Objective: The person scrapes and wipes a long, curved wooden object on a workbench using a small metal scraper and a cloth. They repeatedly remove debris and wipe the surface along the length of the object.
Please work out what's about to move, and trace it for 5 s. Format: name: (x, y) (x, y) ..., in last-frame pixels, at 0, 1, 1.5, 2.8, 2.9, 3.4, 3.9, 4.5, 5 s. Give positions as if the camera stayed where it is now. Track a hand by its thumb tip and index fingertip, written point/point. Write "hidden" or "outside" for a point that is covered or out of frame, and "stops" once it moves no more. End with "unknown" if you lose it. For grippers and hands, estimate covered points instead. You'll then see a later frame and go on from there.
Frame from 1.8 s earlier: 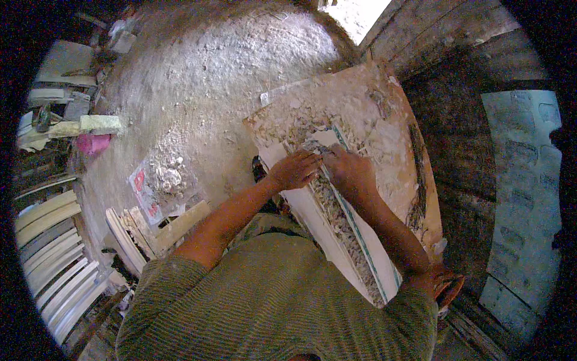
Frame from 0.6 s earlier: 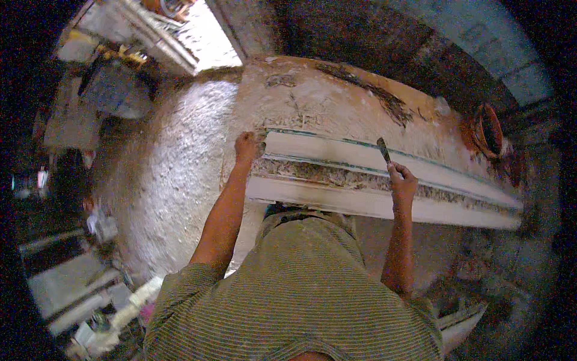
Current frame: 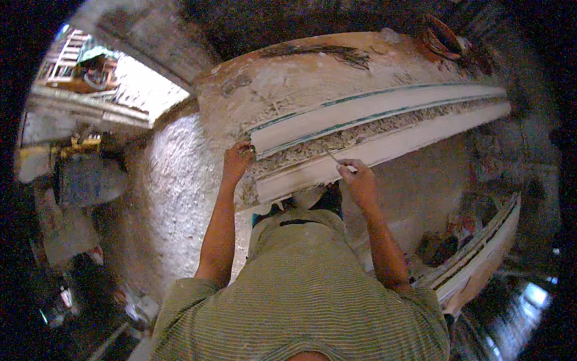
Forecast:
small metal scraper: (336, 161) (296, 145) (240, 186) (311, 159) (311, 160) (340, 140) (360, 140) (401, 125) (402, 127)
left hand: (252, 153)/(249, 145) (296, 161)/(291, 144) (234, 195)/(236, 188) (304, 165)/(302, 155) (305, 168)/(303, 160) (337, 148)/(336, 139) (355, 151)/(354, 142) (398, 132)/(394, 127) (401, 129)/(401, 122)
right hand: (342, 167)/(343, 164) (359, 166)/(368, 148) (389, 183)/(390, 174) (381, 195)/(382, 189) (380, 197)/(382, 191) (376, 199)/(377, 194) (382, 201)/(381, 195) (410, 199)/(411, 195) (424, 206)/(425, 203)

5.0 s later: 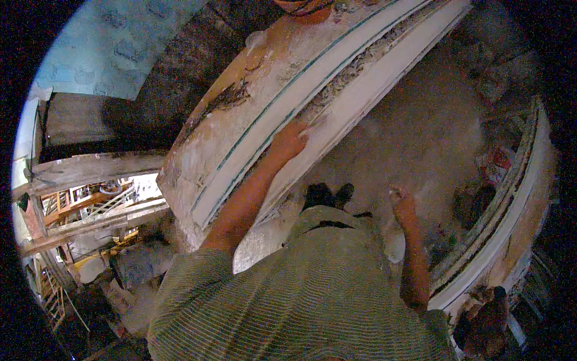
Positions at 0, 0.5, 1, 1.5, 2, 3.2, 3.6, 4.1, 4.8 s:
small metal scraper: (309, 128) (312, 126) (319, 118) (332, 104) (332, 106) (340, 102) (346, 91) (345, 89) (363, 71)
left hand: (307, 133)/(306, 123) (299, 136)/(302, 129) (311, 126)/(312, 122) (317, 122)/(321, 115) (321, 118)/(324, 109) (336, 105)/(336, 99) (335, 105)/(337, 99) (343, 94)/(343, 89) (362, 78)/(353, 71)
right hand: (392, 193)/(396, 186) (392, 187)/(396, 181) (401, 133)/(403, 128) (392, 133)/(395, 129) (397, 127)/(398, 121) (403, 136)/(405, 131) (399, 136)/(401, 132) (403, 130)/(403, 123) (372, 75)/(367, 80)

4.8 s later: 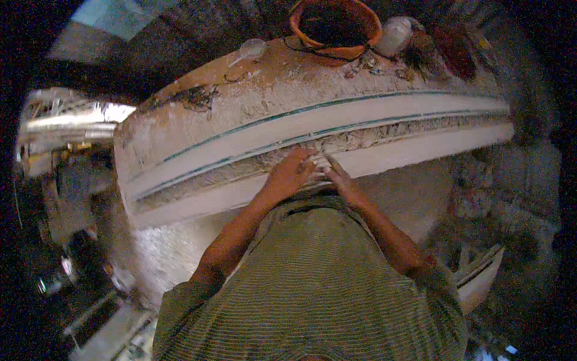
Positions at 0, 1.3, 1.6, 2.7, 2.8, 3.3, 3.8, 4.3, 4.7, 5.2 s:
small metal scraper: (319, 160) (382, 142) (376, 144) (335, 156) (328, 157) (350, 147) (339, 151) (346, 152) (285, 164) (276, 185)
left hand: (311, 167)/(310, 152) (310, 207)/(297, 200) (312, 207)/(299, 200) (294, 217)/(284, 212) (293, 218)/(283, 212) (293, 185)/(285, 178) (308, 148)/(295, 146) (320, 134)/(308, 132) (279, 187)/(262, 183) (243, 223)/(245, 217)
right hand: (326, 168)/(323, 164) (397, 141)/(385, 142) (390, 143)/(378, 144) (354, 150)/(340, 151) (353, 150)/(339, 150) (353, 150)/(348, 144) (348, 151)/(345, 147) (358, 157)/(346, 151) (299, 165)/(291, 162) (285, 190)/(283, 184)

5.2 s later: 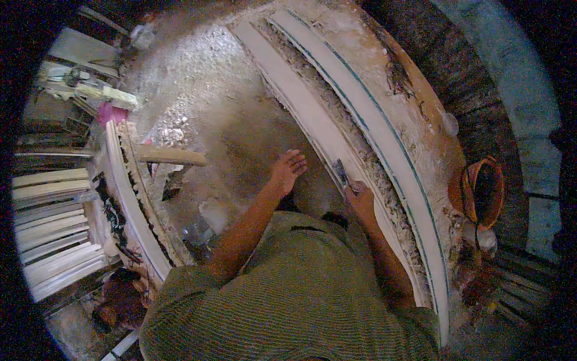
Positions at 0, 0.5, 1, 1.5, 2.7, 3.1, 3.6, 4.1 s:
small metal scraper: (343, 177) (309, 118) (268, 75) (287, 93) (254, 59) (249, 47) (239, 46) (239, 35)
left hand: (291, 153)/(296, 153) (275, 106)/(283, 106) (249, 109)/(258, 108) (251, 75)/(257, 76) (247, 73)/(247, 75) (242, 62)/(245, 63) (224, 63)/(224, 63) (144, 95)/(153, 93)
right hand: (343, 188)/(346, 183) (305, 128)/(306, 117) (272, 87)/(273, 81) (282, 101)/(290, 101) (253, 67)/(258, 66) (250, 55)/(257, 54) (245, 53)/(246, 51) (243, 42)/(243, 39)

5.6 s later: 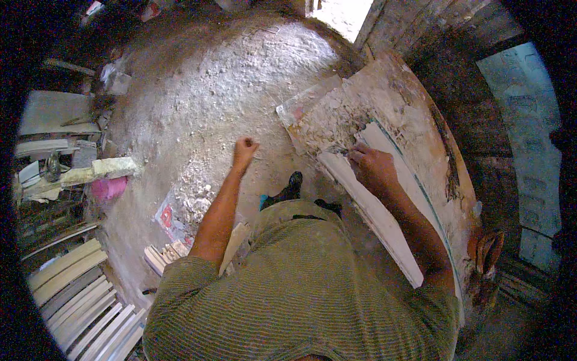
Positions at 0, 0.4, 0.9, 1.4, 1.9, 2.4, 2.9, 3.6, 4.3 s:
small metal scraper: (343, 152) (345, 151) (334, 157) (339, 155) (339, 157) (379, 168) (371, 180) (406, 199) (421, 215)
left hand: (258, 144)/(253, 142) (170, 201)/(167, 200) (216, 191)/(209, 191) (243, 171)/(238, 167) (257, 154)/(253, 150) (294, 144)/(290, 135) (365, 182)/(367, 174) (401, 200)/(400, 194) (420, 220)/(419, 212)
right hand: (349, 159)/(350, 156) (350, 156)/(350, 153) (343, 163)/(341, 160) (344, 162)/(344, 159) (343, 162)/(343, 160) (374, 173)/(378, 167) (365, 206)/(385, 196) (382, 267)/(388, 265) (342, 311)/(343, 311)

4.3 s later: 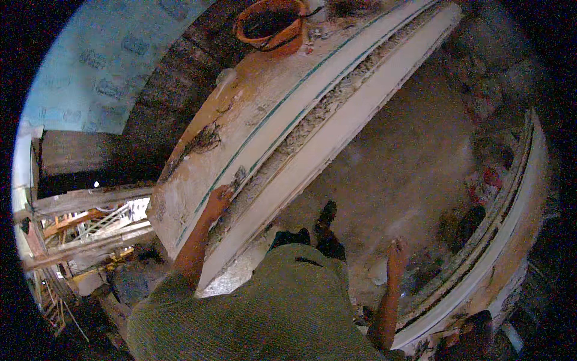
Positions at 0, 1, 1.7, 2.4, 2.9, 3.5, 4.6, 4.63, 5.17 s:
small metal scraper: (236, 181) (360, 53) (255, 162) (226, 272) (242, 245) (282, 201) (313, 174) (321, 165) (326, 155)
left hand: (238, 186)/(237, 181) (362, 58)/(359, 63) (256, 172)/(250, 168) (229, 280)/(225, 271) (243, 253)/(244, 243) (281, 209)/(282, 200) (317, 182)/(315, 177) (325, 176)/(322, 171) (323, 168)/(318, 165)
right hand: (391, 244)/(396, 237) (398, 230)/(404, 225) (391, 190)/(392, 179) (360, 237)/(361, 224) (345, 268)/(344, 259) (345, 237)/(344, 227) (368, 142)/(358, 136) (369, 141)/(359, 134) (381, 125)/(370, 120)

